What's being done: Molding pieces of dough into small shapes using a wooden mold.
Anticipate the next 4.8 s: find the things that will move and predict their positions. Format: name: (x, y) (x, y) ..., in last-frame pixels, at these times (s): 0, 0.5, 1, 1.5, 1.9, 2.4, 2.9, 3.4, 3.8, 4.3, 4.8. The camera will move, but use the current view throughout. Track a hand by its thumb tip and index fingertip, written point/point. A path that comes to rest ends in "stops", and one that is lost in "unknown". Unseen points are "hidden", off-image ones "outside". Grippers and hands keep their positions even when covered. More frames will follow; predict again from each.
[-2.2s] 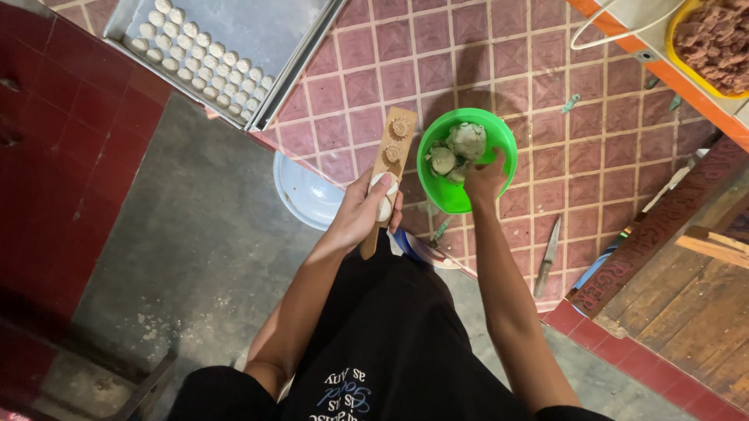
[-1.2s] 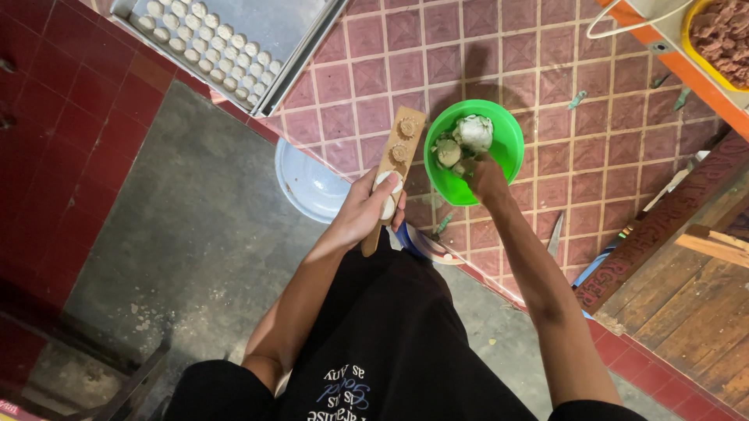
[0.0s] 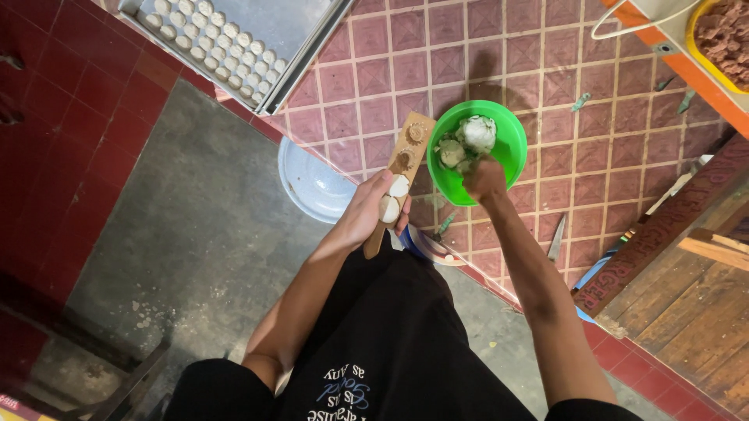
wooden mold with four cavities: (399, 181) (398, 183) (401, 179) (408, 182) (416, 185) (433, 189) (449, 202) (459, 212) (476, 234) (492, 253) (493, 254)
small piece of white dough: hidden hidden (492, 147) (477, 160) (479, 152) (484, 175) (474, 191) (484, 203) (495, 223) (505, 241) (508, 242)
left hand: (387, 170)/(403, 190) (387, 171)/(404, 191) (390, 167)/(406, 185) (400, 169)/(414, 185) (410, 170)/(423, 188) (429, 177)/(434, 196) (447, 186)/(455, 203) (461, 196)/(464, 213) (482, 222)/(483, 234) (506, 250)/(499, 257) (507, 247)/(496, 257)
right hand: (466, 171)/(467, 169) (471, 170)/(479, 163) (487, 152)/(495, 146) (472, 158)/(477, 153) (475, 154)/(479, 146) (479, 185)/(480, 167) (477, 200)/(470, 185) (489, 213)/(493, 189) (513, 229)/(512, 206) (506, 247)/(493, 227) (520, 244)/(504, 227)

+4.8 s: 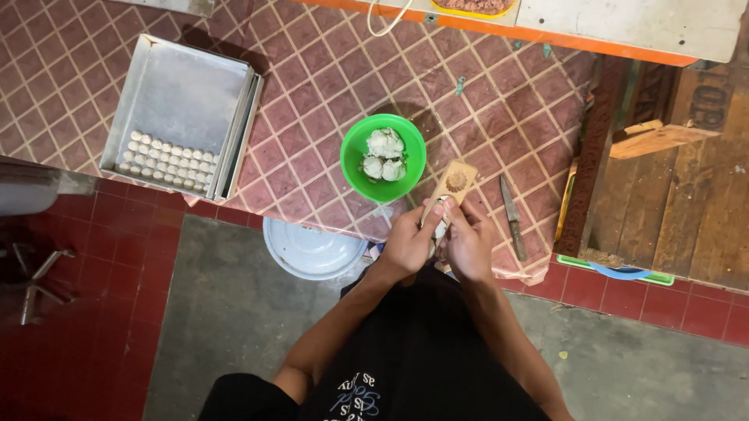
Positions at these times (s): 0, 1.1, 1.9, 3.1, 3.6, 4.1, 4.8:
wooden mold with four cavities: (438, 219) (341, 207) (315, 208) (320, 205) (322, 209) stops
small piece of white dough: (445, 202) (340, 191) (316, 194) (319, 190) (323, 194) stops
left hand: (439, 206)/(447, 221) (328, 185)/(348, 200) (303, 187)/(323, 202) (323, 188)/(336, 195) (306, 187)/(332, 206) stops
right hand: (453, 199)/(439, 193) (426, 187)/(420, 183) (414, 175)/(423, 167) (421, 177)/(424, 176) (417, 180)/(427, 172) (408, 172)/(420, 162) (385, 176)/(406, 156)

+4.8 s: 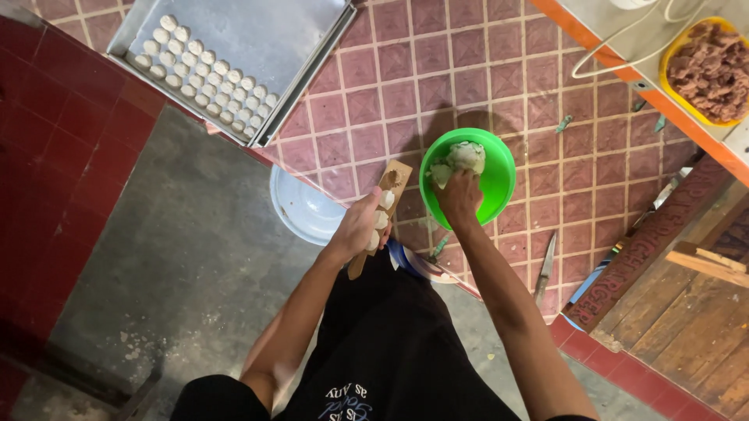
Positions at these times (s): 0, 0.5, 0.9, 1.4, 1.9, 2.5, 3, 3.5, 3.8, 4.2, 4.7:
small piece of white dough: hidden hidden hidden hidden hidden hidden hidden (470, 178) (475, 179) (469, 173) (459, 163)
left hand: (375, 188)/(391, 214) (380, 189)/(392, 210) (375, 192)/(389, 212) (368, 194)/(382, 212) (368, 194)/(383, 210) (376, 194)/(386, 213) (372, 194)/(385, 211) (379, 194)/(390, 210) (385, 195)/(398, 202) (394, 197)/(401, 211) (408, 196)/(402, 217)
right hand: (428, 181)/(457, 169) (429, 182)/(453, 182) (429, 186)/(453, 181) (433, 177)/(458, 181) (439, 179)/(457, 182) (446, 185)/(453, 180) (460, 166)/(472, 178) (471, 171)/(463, 169) (483, 164)/(467, 167) (488, 152)/(475, 175) (456, 165)/(454, 183)

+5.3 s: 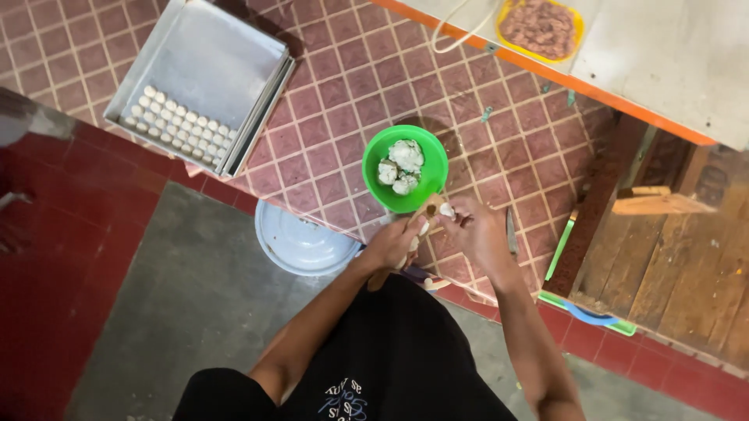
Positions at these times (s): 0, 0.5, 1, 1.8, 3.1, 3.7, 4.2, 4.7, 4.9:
wooden mold with four cavities: (410, 240) (433, 250) (449, 255) (462, 268) (458, 269) (445, 263) (452, 260) (426, 256) (428, 259)
kitchen knife: (513, 240) (513, 240) (513, 240) (513, 240) (513, 240) (513, 240) (513, 240) (475, 255) (482, 258)
small piece of white dough: hidden (443, 238) (453, 245) (467, 253) (464, 252) (452, 244) (467, 244) (435, 242) (435, 246)
small piece of white dough: (446, 210) (454, 221) (460, 226) (475, 229) (470, 228) (458, 223) (482, 229) (441, 233) (441, 237)
left hand: (422, 218)/(423, 237) (443, 231)/(445, 244) (447, 233)/(450, 247) (482, 226)/(490, 221) (468, 218)/(479, 211) (448, 212)/(449, 207) (425, 296)/(426, 297) (417, 280)/(410, 288) (421, 283)/(417, 289)
right hand: (441, 218)/(450, 198) (456, 230)/(469, 203) (460, 234)/(457, 218) (480, 229)/(473, 212) (478, 223)/(461, 209) (476, 217)/(453, 220) (495, 231)/(467, 227) (469, 270)/(484, 267) (470, 275)/(485, 268)

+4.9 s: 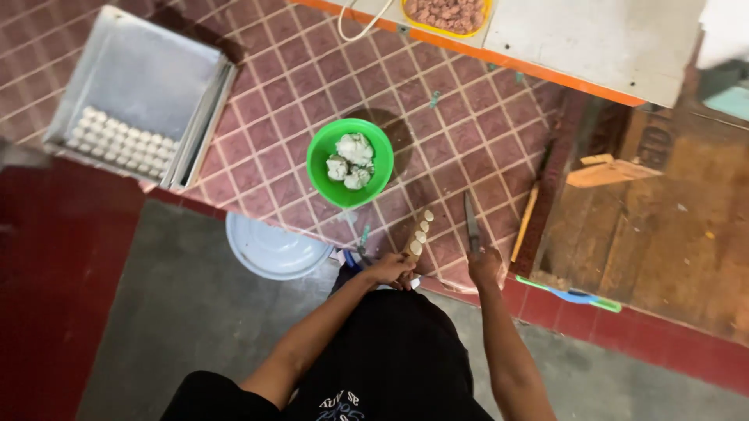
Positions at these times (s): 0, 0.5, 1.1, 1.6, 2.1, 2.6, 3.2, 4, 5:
wooden mold with four cavities: (419, 240) (432, 247) (436, 243) (433, 244) (434, 247) (431, 250) (434, 251) stops
kitchen knife: (473, 230) (481, 254) (457, 268) (452, 265) (449, 262) (447, 254) (447, 256) (452, 250) (458, 241)
small piece of white dough: (424, 226) (442, 229) (447, 227) (442, 228) (442, 231) (442, 233) (443, 236) (442, 239) (449, 238)
small piece of white dough: (428, 215) (426, 218) (432, 218) (431, 219) (432, 224) (431, 226) stops
left hand: (414, 264)/(413, 271) (415, 267)/(419, 275) (420, 266)/(418, 280) (420, 264)/(420, 284) (420, 269)/(420, 285) (419, 273)/(415, 292) stops
right hand: (468, 250)/(484, 242) (464, 254)/(467, 261) (443, 272)/(454, 284) (438, 266)/(455, 275) (437, 265)/(455, 275) (437, 261)/(453, 270) (438, 259)/(455, 269) (439, 250)/(460, 269) (444, 240)/(460, 257)

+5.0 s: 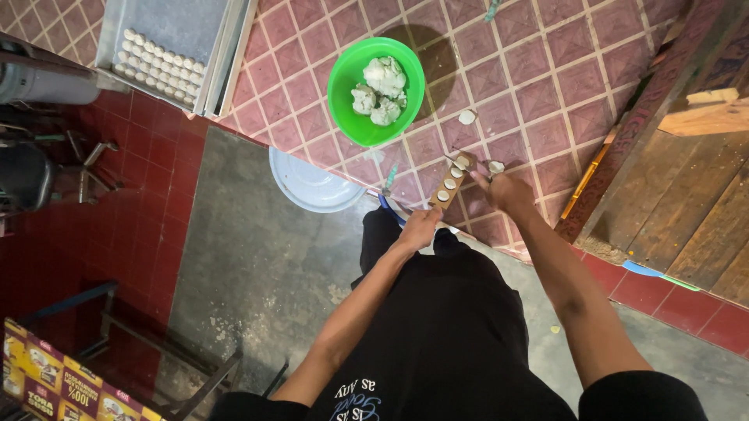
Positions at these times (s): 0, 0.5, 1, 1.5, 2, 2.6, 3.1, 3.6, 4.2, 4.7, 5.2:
wooden mold with four cavities: (448, 188) (449, 187) (445, 185) (435, 172) (440, 151) (443, 133) (445, 151) stops
kitchen knife: (474, 174) (474, 168) (483, 162) (516, 149) (530, 123) (524, 102) stops
small piece of white dough: (456, 172) (457, 171) (453, 169) (444, 154) (447, 130) (448, 113) (449, 133) stops
small piece of white dough: (462, 161) (464, 161) (460, 160) (453, 147) (455, 121) (459, 105) (463, 124) stops
round slice of dough: (467, 117) (467, 117) (467, 117) (467, 117) (467, 117) (467, 117) (467, 117) (484, 111) (503, 105) hidden hidden
dough trimmings: (496, 167) (496, 167) (496, 167) (496, 167) (496, 167) (496, 109) (513, 118) (431, 99) hidden hidden hidden
left hand: (439, 205)/(434, 229) (438, 206)/(434, 229) (436, 206)/(434, 227) (425, 203)/(430, 219) (436, 191)/(437, 198) (445, 189)/(425, 188) (432, 192)/(427, 194) (433, 178)/(429, 179) (431, 176)/(429, 176) (434, 176)/(433, 170) (437, 178)/(436, 170)
right hand: (474, 173)/(494, 191) (474, 170)/(490, 175) (482, 162)/(496, 195) (517, 164)/(516, 168) (527, 157)/(538, 143) (490, 121)/(502, 92) (503, 126)/(520, 109) (441, 97)/(449, 80) (489, 121)/(507, 99) (488, 93)/(508, 82) (480, 171)/(495, 184)

